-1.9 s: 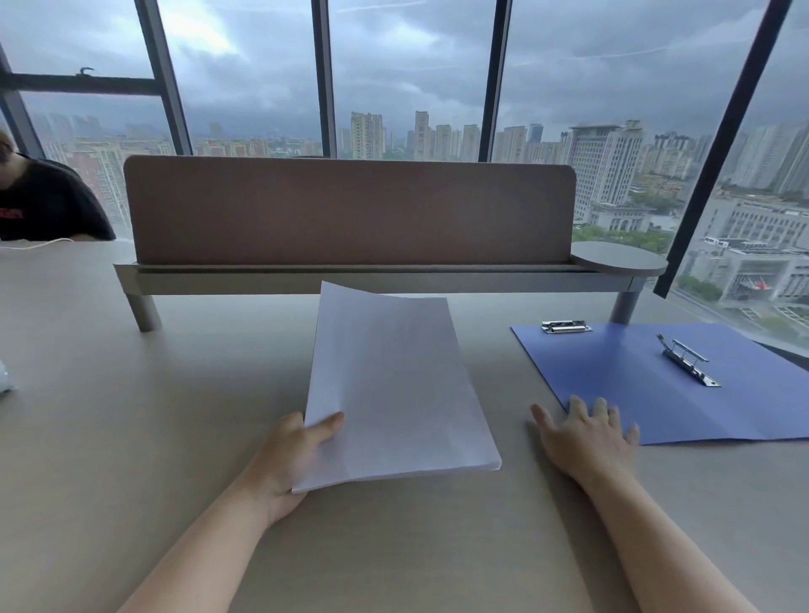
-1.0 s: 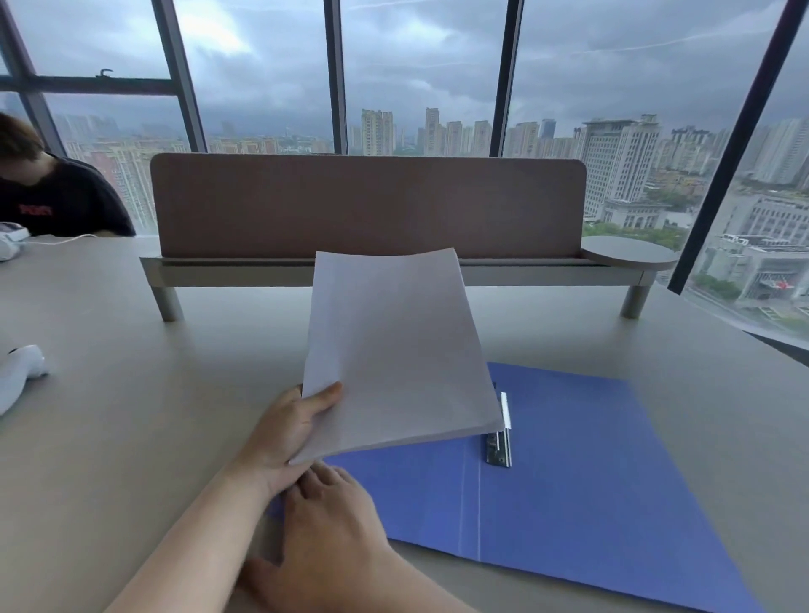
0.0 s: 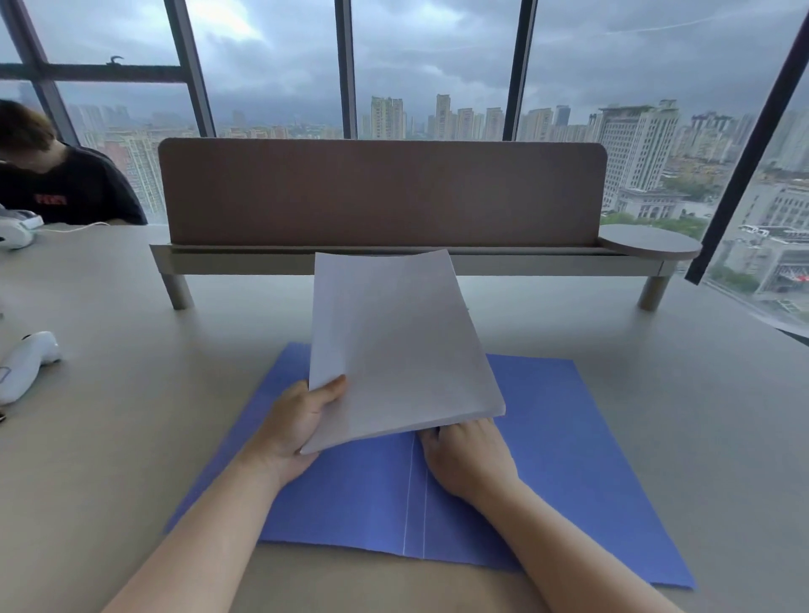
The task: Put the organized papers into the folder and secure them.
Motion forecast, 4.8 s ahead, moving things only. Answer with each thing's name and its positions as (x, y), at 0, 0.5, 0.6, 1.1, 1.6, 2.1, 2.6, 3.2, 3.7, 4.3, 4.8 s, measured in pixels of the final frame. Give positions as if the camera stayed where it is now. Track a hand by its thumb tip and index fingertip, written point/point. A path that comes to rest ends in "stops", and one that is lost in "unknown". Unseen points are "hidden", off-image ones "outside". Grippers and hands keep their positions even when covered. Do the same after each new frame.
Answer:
stack of white papers: (394, 344) (409, 355) (411, 358) (442, 384) (486, 417) (482, 418) (477, 417) (473, 417) (468, 436) stops
blue folder with metal clips: (423, 455) (355, 456) stops
left hand: (349, 379)/(364, 377) (357, 388)/(373, 386) (363, 390)/(377, 386) (372, 391)/(392, 387) (374, 414)/(375, 382) (374, 409)/(371, 376) (377, 407)/(372, 374) (380, 412)/(374, 372) (370, 406)/(376, 389) (367, 392)/(373, 392) (369, 403)/(373, 396)
right hand: (428, 417)/(425, 412) (405, 423)/(414, 423) (460, 377)/(455, 387) (485, 386)/(480, 385) (528, 405)/(522, 402) (518, 401)/(515, 397) (517, 400)/(512, 399) (515, 405)/(507, 400) (511, 416)/(498, 407) (531, 402)/(522, 418) (520, 402)/(527, 406)

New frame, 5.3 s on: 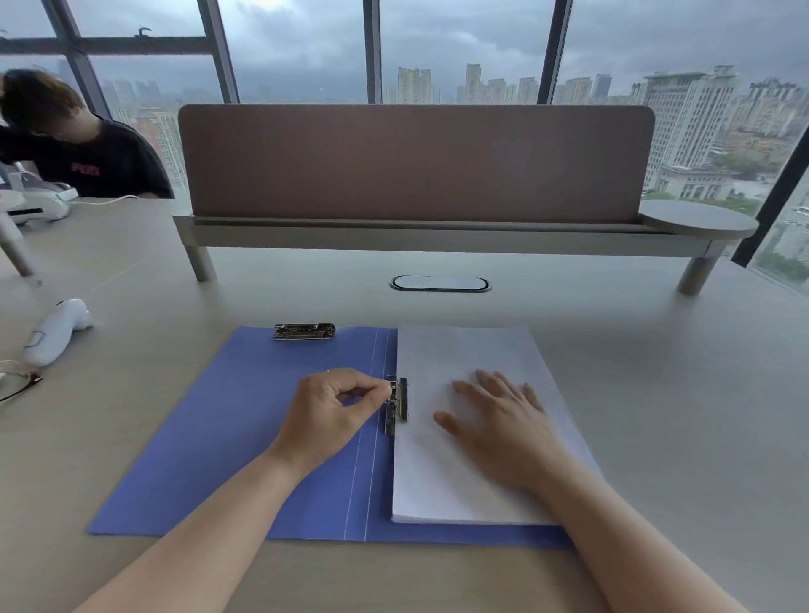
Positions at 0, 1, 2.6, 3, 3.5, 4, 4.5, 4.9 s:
stack of white papers: (484, 417) (484, 417) (484, 417) (484, 417) (508, 486) hidden hidden hidden
blue folder with metal clips: (369, 430) (369, 430) (382, 400) (473, 354) (470, 393) (465, 394) (541, 386) (664, 380)
left hand: (384, 393)/(390, 389) (380, 435)/(394, 427) (386, 336)/(387, 338) (519, 465)/(522, 407) (475, 448)/(486, 403) (443, 417)/(413, 370) (478, 417)/(480, 391) (618, 389)/(594, 352)
right hand: (441, 407)/(453, 377) (441, 413)/(452, 380) (324, 472)/(349, 480) (442, 591)/(440, 574) (539, 339)/(504, 357) (502, 385)/(534, 353) (473, 392)/(488, 363) (615, 377)/(620, 351)

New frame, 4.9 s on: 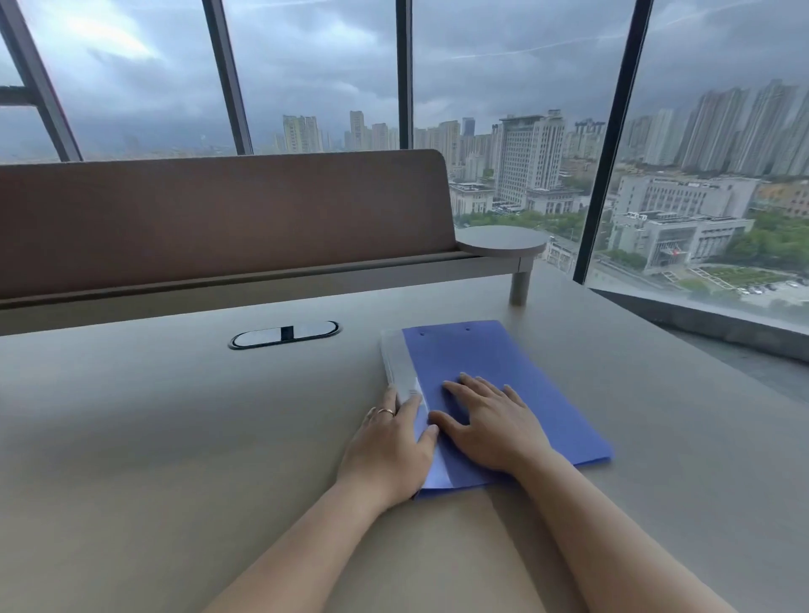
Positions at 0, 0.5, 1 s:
blue folder with metal clips: (483, 398) (554, 358) (560, 358)
left hand: (435, 421)/(417, 385) (525, 374)/(509, 355) (542, 361)/(521, 353)
right hand: (434, 408)/(445, 377) (521, 361)/(525, 341) (526, 354)/(528, 335)

